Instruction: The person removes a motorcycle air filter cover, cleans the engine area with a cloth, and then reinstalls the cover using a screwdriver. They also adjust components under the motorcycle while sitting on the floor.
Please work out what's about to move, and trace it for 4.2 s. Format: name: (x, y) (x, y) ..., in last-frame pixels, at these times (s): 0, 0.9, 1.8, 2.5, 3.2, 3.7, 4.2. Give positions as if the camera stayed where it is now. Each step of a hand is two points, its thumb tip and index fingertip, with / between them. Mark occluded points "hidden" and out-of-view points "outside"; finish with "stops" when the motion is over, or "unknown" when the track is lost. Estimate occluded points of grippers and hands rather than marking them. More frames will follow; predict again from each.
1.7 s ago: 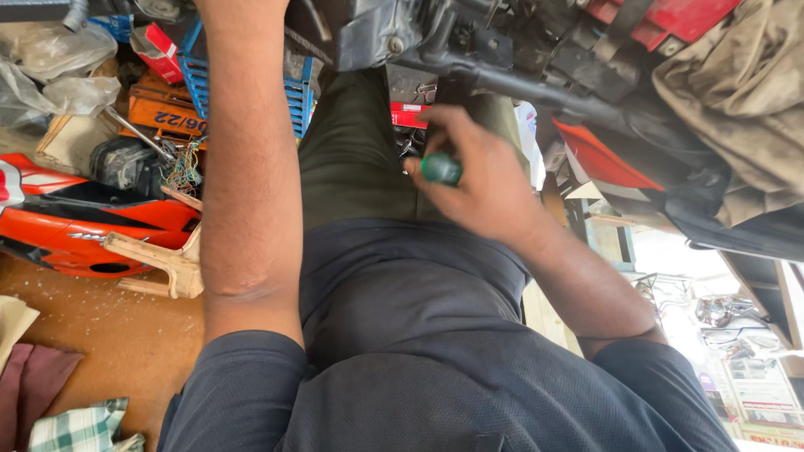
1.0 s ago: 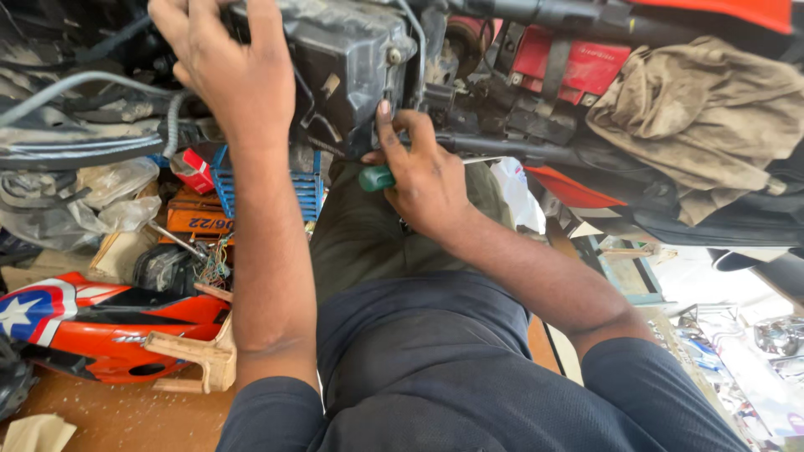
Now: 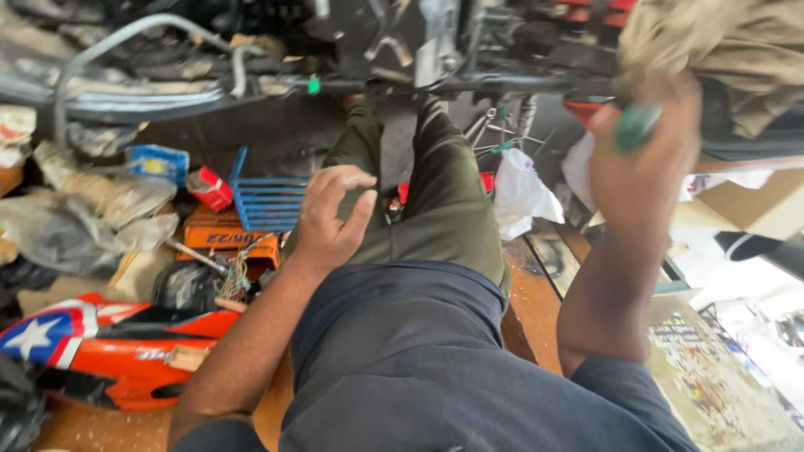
long green-handled screwdriver: (636, 124) (463, 275) (256, 202) (323, 140) (347, 145) (356, 133) (330, 193)
dirty beige cloth: (716, 50) (287, 281) (195, 187) (163, 210) (301, 149) (337, 138) (301, 178)
left hand: (374, 193)/(369, 175) (295, 285)/(275, 280) (229, 210)/(220, 213) (210, 230)/(213, 208) (324, 175)/(315, 148) (370, 134)/(374, 151) (332, 202)/(337, 215)
right hand: (585, 134)/(607, 97) (412, 276)/(408, 269) (213, 350)/(245, 281) (305, 222)/(320, 201) (326, 188)/(333, 174) (327, 203)/(339, 188) (297, 267)/(306, 255)

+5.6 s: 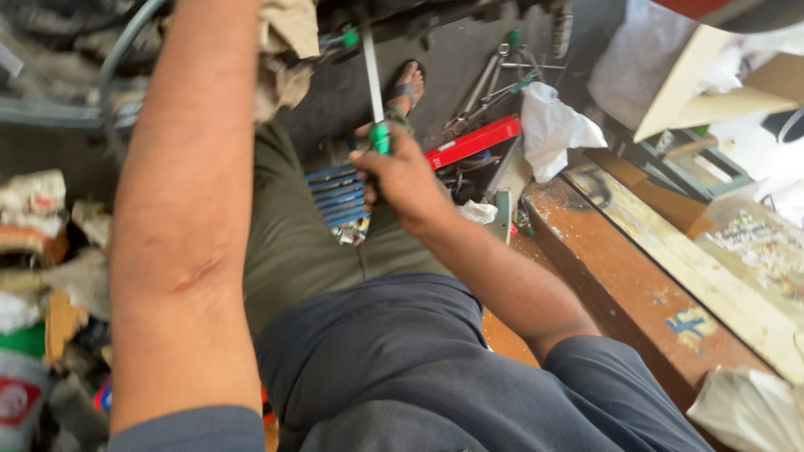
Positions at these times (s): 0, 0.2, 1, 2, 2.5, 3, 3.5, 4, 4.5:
long green-handled screwdriver: (376, 100) (363, 102) (362, 98) (403, 237) (364, 111) (382, 52) (457, 48) (389, 4) outside
dirty beige cloth: hidden (258, 41) (256, 51) (253, 263) (321, 148) (350, 76) (295, 175) (332, 130) (332, 130)
blue slatted metal stool: (337, 195) (337, 195) (337, 195) (337, 195) (337, 170) (349, 139) (360, 108) stops
right hand: (353, 155)/(357, 131) (342, 140)/(360, 113) (372, 155)/(376, 136) (431, 252)/(427, 250) (386, 128)/(383, 121) (403, 71)/(404, 62) (450, 77)/(458, 67) (405, 6)/outside (422, 32)/(433, 18)

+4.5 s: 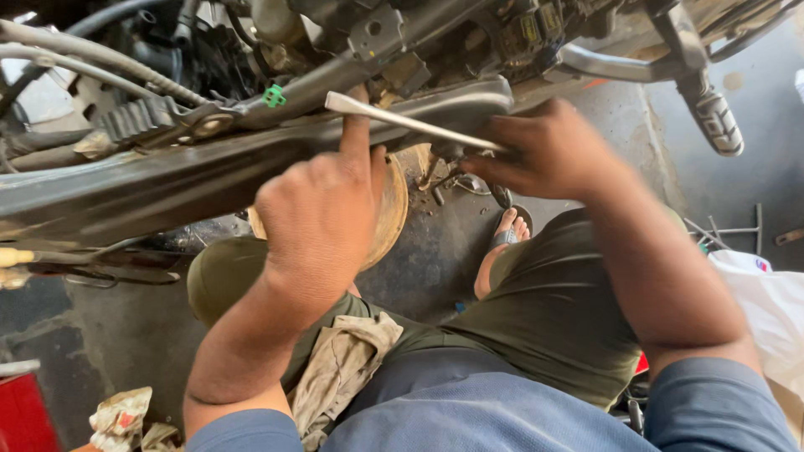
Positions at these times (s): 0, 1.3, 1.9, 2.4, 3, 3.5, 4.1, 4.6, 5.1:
long green-handled screwdriver: (446, 133) (482, 126) (520, 134) (482, 103) (455, 111) (504, 99) (458, 96) (479, 183) (498, 261)
left hand: (376, 154)/(347, 83) (409, 182)/(416, 192) (311, 155)/(336, 148) (296, 144)/(321, 105) (303, 148)/(328, 112) (306, 145)/(330, 112) (308, 154)/(328, 140) (311, 139)/(335, 119) (309, 126)/(338, 125)
right hand: (475, 169)/(490, 153) (495, 148)/(495, 147) (540, 161)/(531, 141) (534, 123)/(512, 95) (482, 126)/(461, 97) (469, 95)/(463, 83) (464, 107)/(451, 85) (510, 172)/(514, 131) (549, 319)/(529, 270)

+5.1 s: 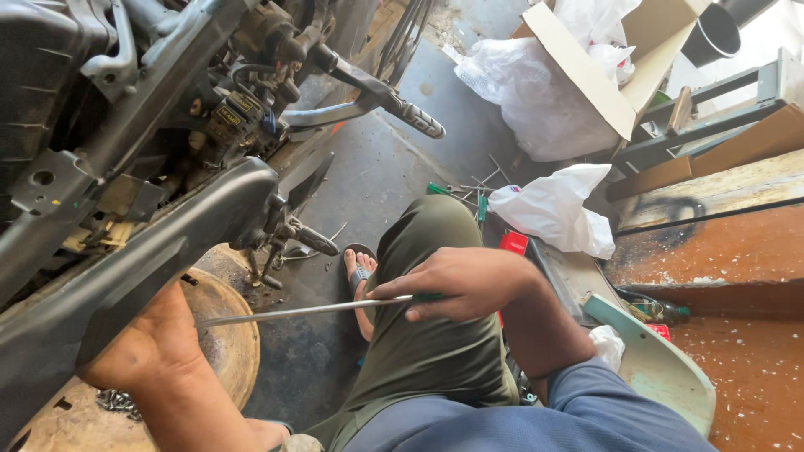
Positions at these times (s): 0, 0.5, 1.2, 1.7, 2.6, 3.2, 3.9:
long green-handled screwdriver: (345, 306) (460, 210) (261, 299) (239, 349) (220, 323) (171, 355) (213, 307)
left hand: (52, 307)/(94, 285) (51, 309)/(93, 272) (74, 303)/(125, 267) (170, 366)/(185, 326) (207, 374)/(205, 355) (195, 416)/(251, 389) (348, 320)/(328, 306)
right hand: (412, 322)/(374, 295) (514, 379)/(411, 374) (300, 366)/(292, 393) (288, 397)/(284, 429) (279, 342)/(279, 391) (191, 397)/(167, 405) (215, 344)/(191, 336)

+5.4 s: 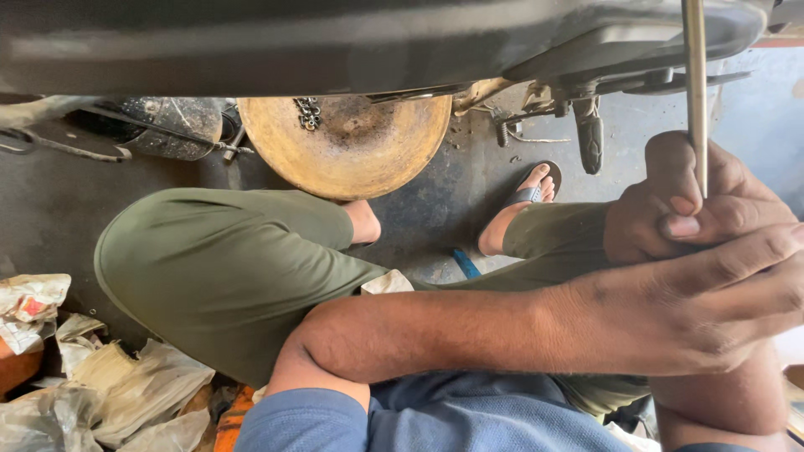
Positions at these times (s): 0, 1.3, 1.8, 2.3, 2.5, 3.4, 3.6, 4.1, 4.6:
long green-handled screwdriver: (700, 151) (608, 213) (779, 288) (740, 283) (576, 244) (647, 220) (548, 238) (600, 223) (670, 136)
left hand: (730, 271)/(749, 261) outside/(628, 440) (601, 337)/(610, 277) (574, 317)/(574, 290) (562, 287)/(554, 245) outside outside outside outside
right hand: (675, 170)/(670, 200) (580, 277)/(562, 272) (710, 339)/(729, 336) (654, 321)/(662, 310) (538, 303)/(533, 287) (589, 307)/(599, 269) (578, 335)/(571, 292) (637, 325)/(654, 250) (685, 213)/(675, 135)

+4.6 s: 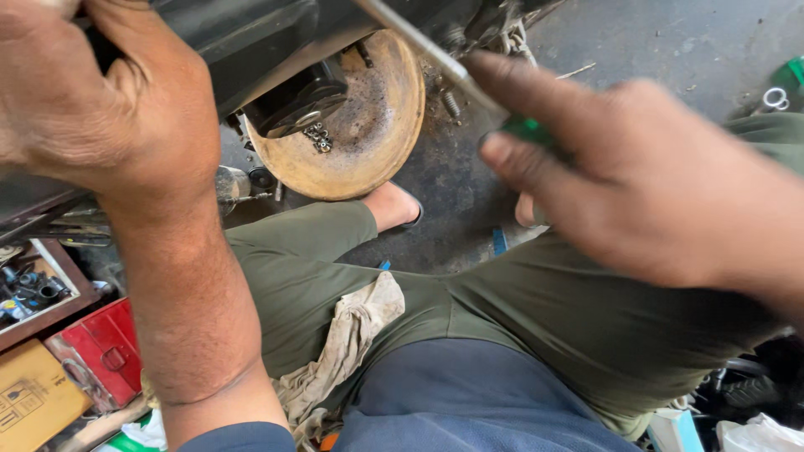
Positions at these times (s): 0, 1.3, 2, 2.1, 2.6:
long green-handled screwdriver: (459, 75) outside outside outside (445, 72)
left hand: outside outside outside outside outside/(143, 2)
right hand: (505, 156)/(491, 64) (536, 183)/outside (623, 85)/outside (553, 67)/outside (540, 202)/(519, 75)

